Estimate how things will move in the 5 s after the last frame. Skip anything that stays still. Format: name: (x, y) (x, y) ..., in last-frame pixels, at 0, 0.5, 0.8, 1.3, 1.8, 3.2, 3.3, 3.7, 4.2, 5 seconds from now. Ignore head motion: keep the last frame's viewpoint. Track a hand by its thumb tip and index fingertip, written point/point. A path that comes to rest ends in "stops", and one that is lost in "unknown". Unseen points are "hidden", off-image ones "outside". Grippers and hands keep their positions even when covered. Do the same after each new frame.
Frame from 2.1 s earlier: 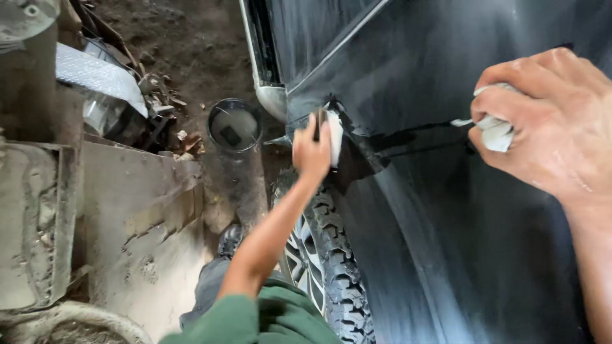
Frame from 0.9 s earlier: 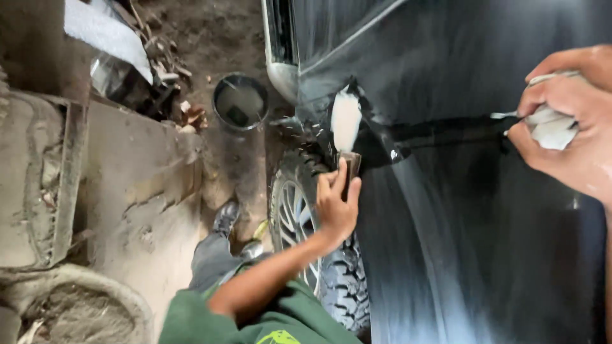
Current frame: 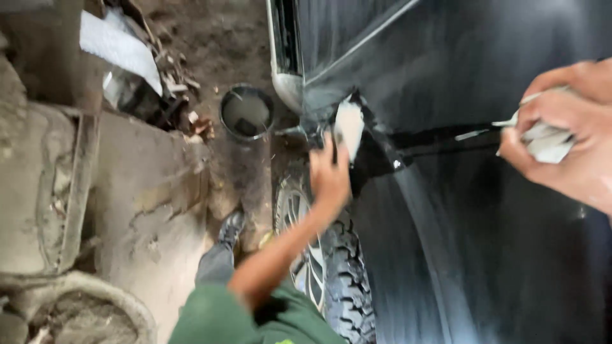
dark sanding block: (333, 148) (327, 139) (335, 143) (336, 129) (342, 141) (337, 128) (328, 102) (330, 131) (335, 142) (326, 103)
crumpled white wet rag: (547, 139) (540, 143) (540, 142) (538, 145) (551, 149) (561, 153) (562, 144) (549, 152) (549, 154) (570, 131)
left hand: (344, 155)/(326, 140) (339, 139)/(321, 126) (344, 141)/(325, 126) (347, 136)/(325, 121) (352, 148)/(327, 129) (348, 122)/(333, 108) (340, 114)/(327, 103) (341, 130)/(328, 117) (344, 142)/(331, 125) (337, 115)/(322, 102)
right hand: (515, 126)/(530, 134) (511, 129)/(523, 130) (511, 131)/(521, 129) (508, 138)/(519, 131) (516, 138)/(531, 136) (518, 148)/(535, 138) (519, 140)/(537, 130) (511, 145)/(525, 141) (516, 136)/(529, 138) (520, 121)/(545, 113)

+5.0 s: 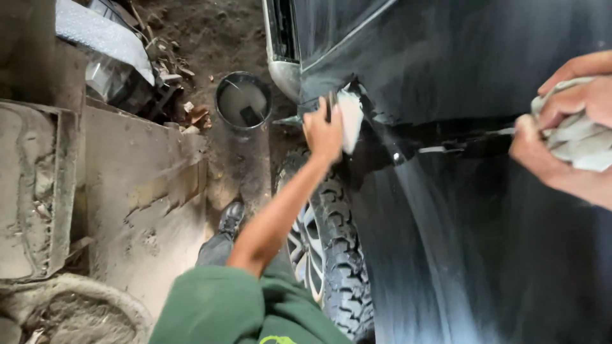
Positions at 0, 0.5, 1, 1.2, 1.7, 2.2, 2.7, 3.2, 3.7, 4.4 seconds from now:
dark sanding block: (329, 108) (366, 168) (349, 134) (370, 164) (357, 130) (369, 123) (372, 168) (351, 142) (344, 129) (345, 122)
crumpled white wet rag: (577, 137) (549, 121) (554, 132) (563, 128) (560, 139) (555, 140) (551, 143) (543, 152) (537, 148) (540, 153)
left hand: (340, 120)/(326, 106) (372, 170)/(356, 152) (361, 136)/(345, 122) (375, 162)/(359, 143) (367, 130)/(351, 116) (383, 126)/(357, 115) (380, 169)/(361, 155) (362, 141)/(344, 131) (354, 127)/(337, 120) (354, 130)/(337, 121)
right hand: (526, 126)/(550, 119) (548, 138)/(529, 88) (539, 132)/(544, 107) (536, 138)/(548, 105) (542, 144)/(547, 113) (538, 151)/(544, 120) (538, 158)/(535, 122) (529, 160)/(533, 130) (512, 164)/(522, 133) (522, 167)/(531, 137)

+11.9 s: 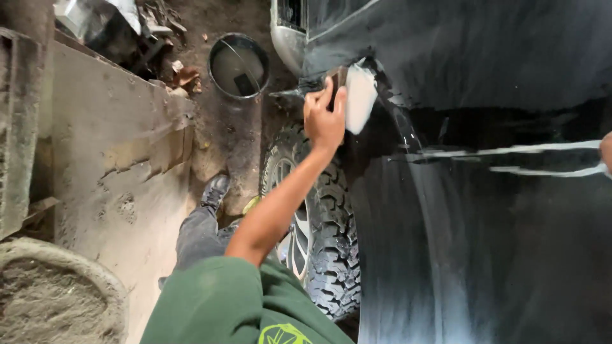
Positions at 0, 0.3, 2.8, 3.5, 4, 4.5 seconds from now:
dark sanding block: (336, 86) (332, 86) (365, 126) (356, 122) (360, 124) (353, 79)
left hand: (344, 95)/(331, 82) (341, 93)/(329, 81) (366, 127)/(355, 107) (366, 117)/(355, 93) (373, 127)/(354, 102) (363, 90)/(348, 71)

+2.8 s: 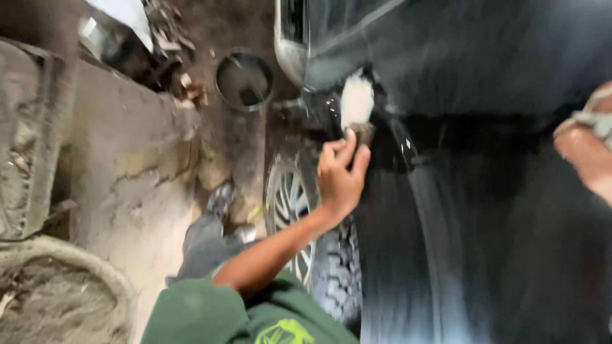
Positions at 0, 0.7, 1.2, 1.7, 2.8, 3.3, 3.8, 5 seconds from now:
dark sanding block: (359, 140) (350, 137) (355, 140) (346, 101) (348, 128) (340, 104) (341, 153) (335, 166)
crumpled white wet rag: hidden (591, 149) (572, 146) (571, 152) (571, 137) (559, 119) (553, 161) (498, 180)
left hand: (359, 141)/(348, 125) (358, 132)/(348, 113) (366, 141)/(348, 121) (356, 109)/(342, 94) (362, 135)/(349, 118) (349, 117)/(332, 106) (351, 138)/(344, 127) (343, 160)/(325, 148)

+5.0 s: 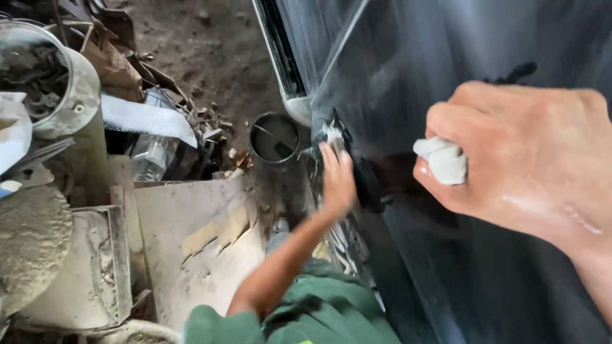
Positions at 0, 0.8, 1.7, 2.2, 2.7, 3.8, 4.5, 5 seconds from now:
dark sanding block: (336, 155) (327, 115) (351, 132) (346, 137) (329, 90) (331, 107) (326, 101) (344, 141)
crumpled white wet rag: (443, 160) (519, 171) (548, 169) (549, 173) (562, 176) (542, 179) (568, 182) (564, 200)
left hand: (342, 149)/(325, 138) (344, 119)/(322, 110) (358, 130)/(342, 116) (353, 130)/(328, 117) (339, 100)/(320, 89) (342, 119)/(328, 105) (335, 117)/(321, 100) (346, 137)/(330, 117)
right hand: (423, 155)/(453, 145) (479, 164)/(501, 152) (494, 156)/(521, 145) (498, 155)/(526, 152) (500, 168)/(532, 164) (490, 170)/(519, 171) (513, 178)/(542, 171) (509, 180)/(538, 175)

